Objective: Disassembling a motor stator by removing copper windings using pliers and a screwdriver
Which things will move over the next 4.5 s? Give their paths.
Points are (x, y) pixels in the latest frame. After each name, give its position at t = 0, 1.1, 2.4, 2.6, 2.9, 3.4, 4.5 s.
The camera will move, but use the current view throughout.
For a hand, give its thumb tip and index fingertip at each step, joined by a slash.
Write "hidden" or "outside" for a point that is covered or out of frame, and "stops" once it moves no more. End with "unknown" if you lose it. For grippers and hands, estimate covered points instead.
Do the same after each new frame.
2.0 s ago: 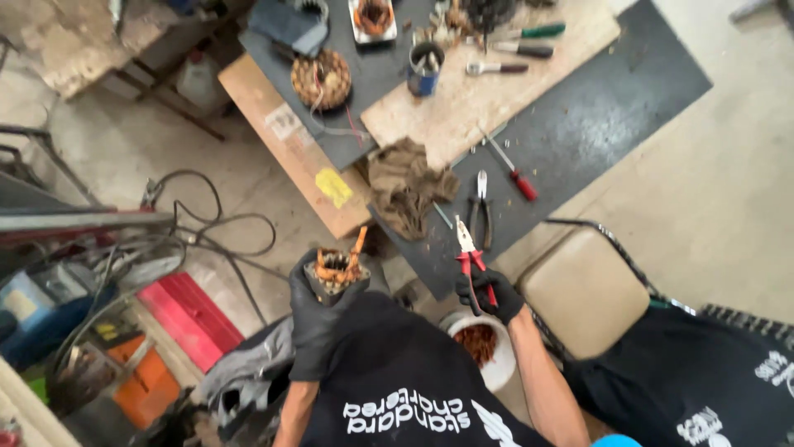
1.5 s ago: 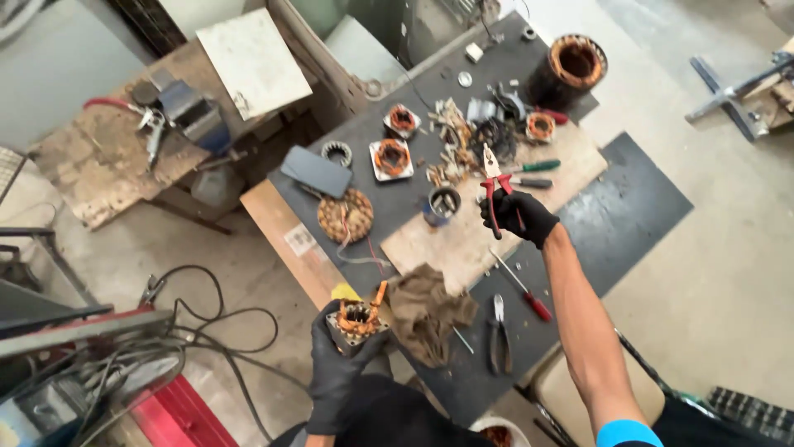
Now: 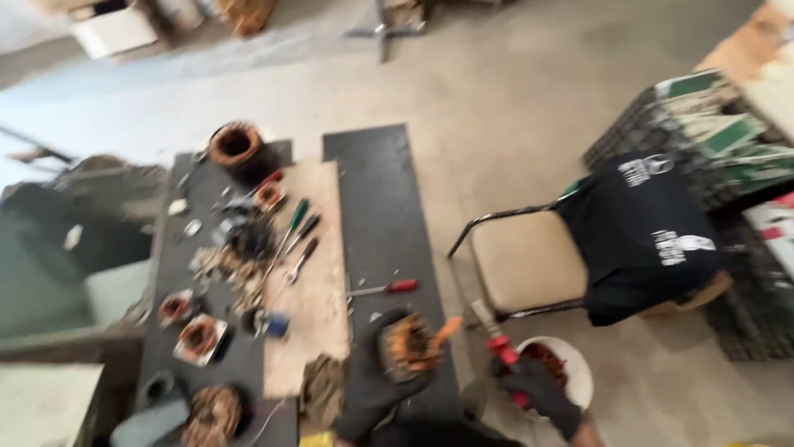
square metal stator with a protruding copper winding: (411, 348) (492, 362) (428, 365) (417, 368) (421, 365) (431, 357) (447, 394)
red-handled combination pliers: (500, 348) (591, 370) (513, 398) (511, 417) (494, 424) outside (501, 440)
left hand: (433, 371)/(405, 318) (516, 400)/(476, 327) (389, 362)/(453, 363) (388, 387)/(438, 349) (404, 398)/(411, 362) (409, 395)/(418, 366) (474, 434)/(420, 358)
right hand: (501, 384)/(498, 371) (583, 402)/(572, 375) (532, 444)/(509, 408) outside/(508, 396) outside/(489, 411) outside outside

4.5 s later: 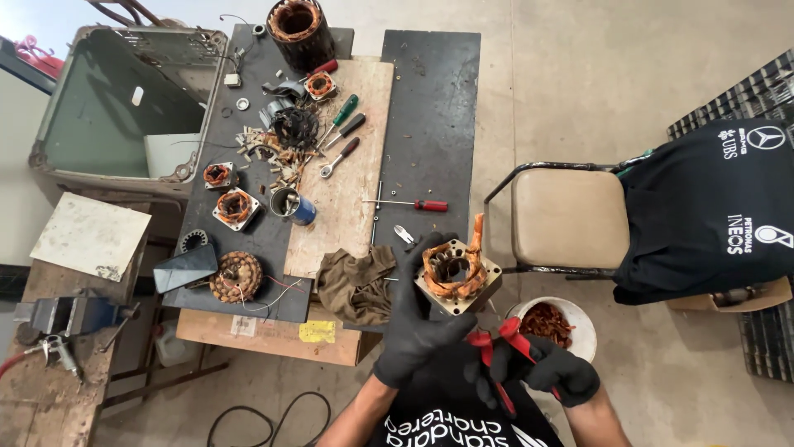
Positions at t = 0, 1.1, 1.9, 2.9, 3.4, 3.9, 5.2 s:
square metal stator with a protruding copper winding: (457, 276) (445, 266) (441, 268) (452, 310) (439, 271) (437, 272) (433, 276)
red-handled combination pliers: (498, 339) (495, 337) (490, 336) (500, 363) (491, 346) (488, 344) (482, 345)
left hand: (473, 315)/(438, 238) (430, 282)/(422, 233) (425, 284)/(425, 239) (468, 338)/(444, 260) (421, 293)/(422, 244) (416, 291)/(419, 243) (423, 295)/(410, 248)
right hand: (534, 387)/(502, 379) (524, 374)/(492, 386) (518, 373)/(508, 393) (532, 404)/(520, 409) (521, 384)/(512, 393) (515, 385)/(506, 389) (506, 392)/(511, 393)

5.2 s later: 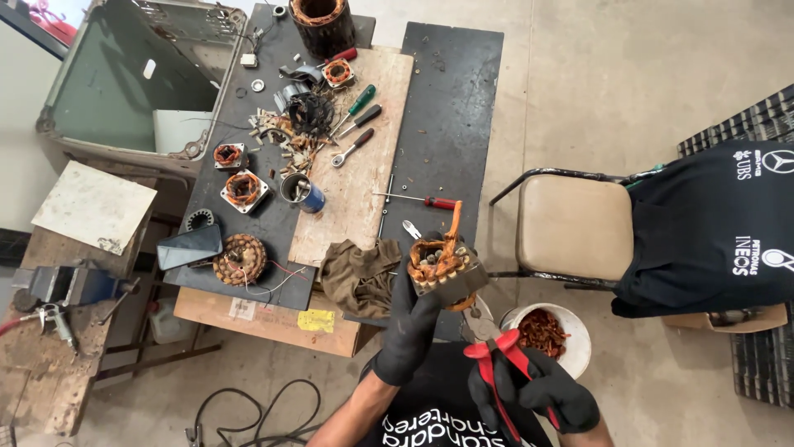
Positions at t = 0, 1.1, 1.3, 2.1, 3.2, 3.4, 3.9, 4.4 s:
square metal stator with a protruding copper winding: (447, 273) (477, 318) (477, 317) (477, 276) (441, 196) (464, 206) (468, 236) (487, 258)
red-handled combination pliers: (493, 346) (577, 320) (567, 320) (564, 304) (505, 251) (511, 261) (512, 280) (531, 289)
left hand: (436, 292)/(425, 243) (496, 344)/(459, 273) (495, 352)/(462, 271) (489, 317)/(470, 231) (465, 206)/(431, 166) (460, 213)/(446, 167) (479, 249)/(452, 206) (480, 244)/(479, 241)
right hand: (516, 395)/(519, 396) (587, 345)/(561, 302) (575, 352)/(546, 308) (584, 327)/(568, 328) (504, 288)/(507, 283) (512, 296)/(510, 290) (508, 321)/(501, 308) (530, 335)/(538, 334)

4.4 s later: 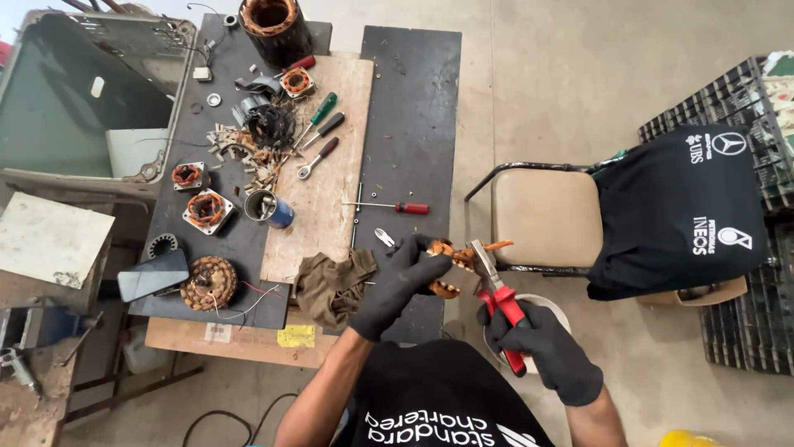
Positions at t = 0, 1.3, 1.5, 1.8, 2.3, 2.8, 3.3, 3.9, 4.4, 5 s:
square metal stator with a protruding copper winding: (454, 269) (452, 281) (463, 285) (472, 288) (472, 283) (462, 288) (444, 281) (363, 264) (336, 290) (305, 286)
red-handled combination pliers: (500, 296) (506, 298) (512, 307) (514, 316) (511, 330) (510, 332) (487, 332) (446, 331) (406, 306) (402, 312)
left hand: (445, 257)/(445, 253) (428, 259)/(446, 261) (435, 281)/(450, 280) (445, 285)/(445, 259) (451, 292)/(445, 245) (446, 290)/(447, 245) (442, 285)/(432, 240) (324, 263)/(374, 238) (294, 281)/(333, 264) (272, 257)/(322, 248)
right hand: (502, 342)/(509, 340) (529, 337)/(501, 336) (543, 334)/(501, 331) (547, 347)/(510, 335) (503, 370)/(499, 363) (504, 367)/(493, 358) (473, 369)/(469, 357) (453, 359)/(445, 324) (396, 329)/(402, 321) (396, 338)/(399, 317)

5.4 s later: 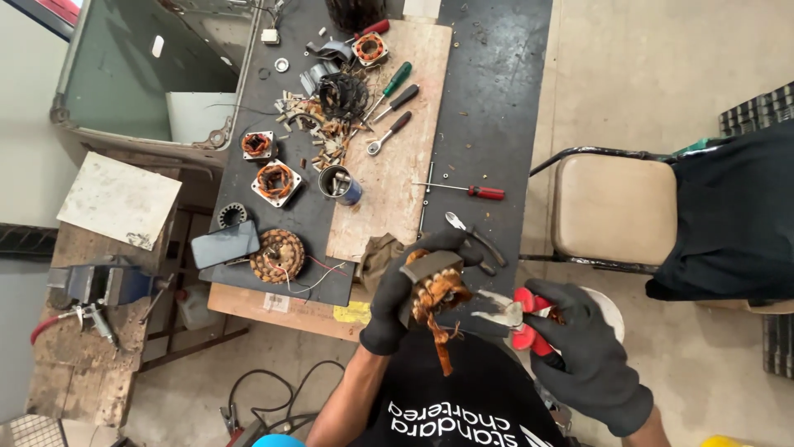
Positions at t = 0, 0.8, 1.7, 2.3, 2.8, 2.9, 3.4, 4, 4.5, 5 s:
square metal stator with a protruding copper winding: (435, 284) (520, 331) (404, 303) (361, 282) (349, 290) (354, 292) (291, 290) (351, 277) (451, 296) (539, 366)
red-handled combination pliers: (525, 319) (568, 332) (467, 300) (428, 274) (411, 282) (410, 283) (521, 191) (495, 176) stops
left hand: (404, 274)/(457, 238) (537, 377)/(520, 263) (383, 300)/(387, 277) (345, 271)/(335, 258) (294, 294)/(316, 270) (293, 298)/(314, 275) (241, 268)/(261, 262) (323, 256)/(368, 241) (419, 279)/(461, 271) (542, 370)/(561, 326)
right hand: (536, 349)/(521, 309) (572, 354)/(559, 325) (488, 314)/(468, 298) (435, 274)/(436, 266) (421, 290)/(410, 275) (423, 289)/(409, 275) (518, 217)/(523, 197) (474, 207)/(490, 190) (489, 333)/(489, 305) (559, 368)/(561, 354)

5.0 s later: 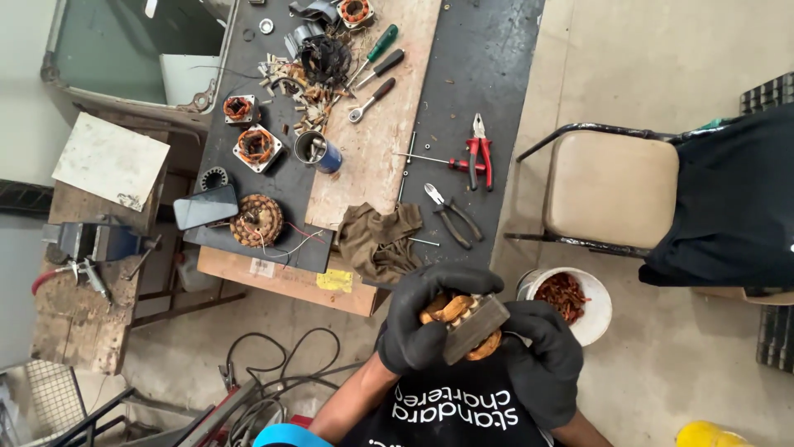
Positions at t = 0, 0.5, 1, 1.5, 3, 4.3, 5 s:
square metal stator with a protruding copper winding: (469, 328) (492, 359) (497, 367) (498, 347) (551, 330) (532, 311) (531, 299)
left hand: (442, 323)/(484, 287) (462, 390)/(496, 301) outside/(495, 308) (473, 420)/(499, 295) (527, 334)/(516, 305) (510, 300)/(517, 284) (507, 311)/(515, 298)
right hand: (502, 334)/(503, 320) (516, 353)/(528, 339) (513, 357)/(527, 337) (530, 344)/(531, 317) (521, 342)/(553, 286) (543, 320)/(589, 245) (549, 324)/(563, 293)

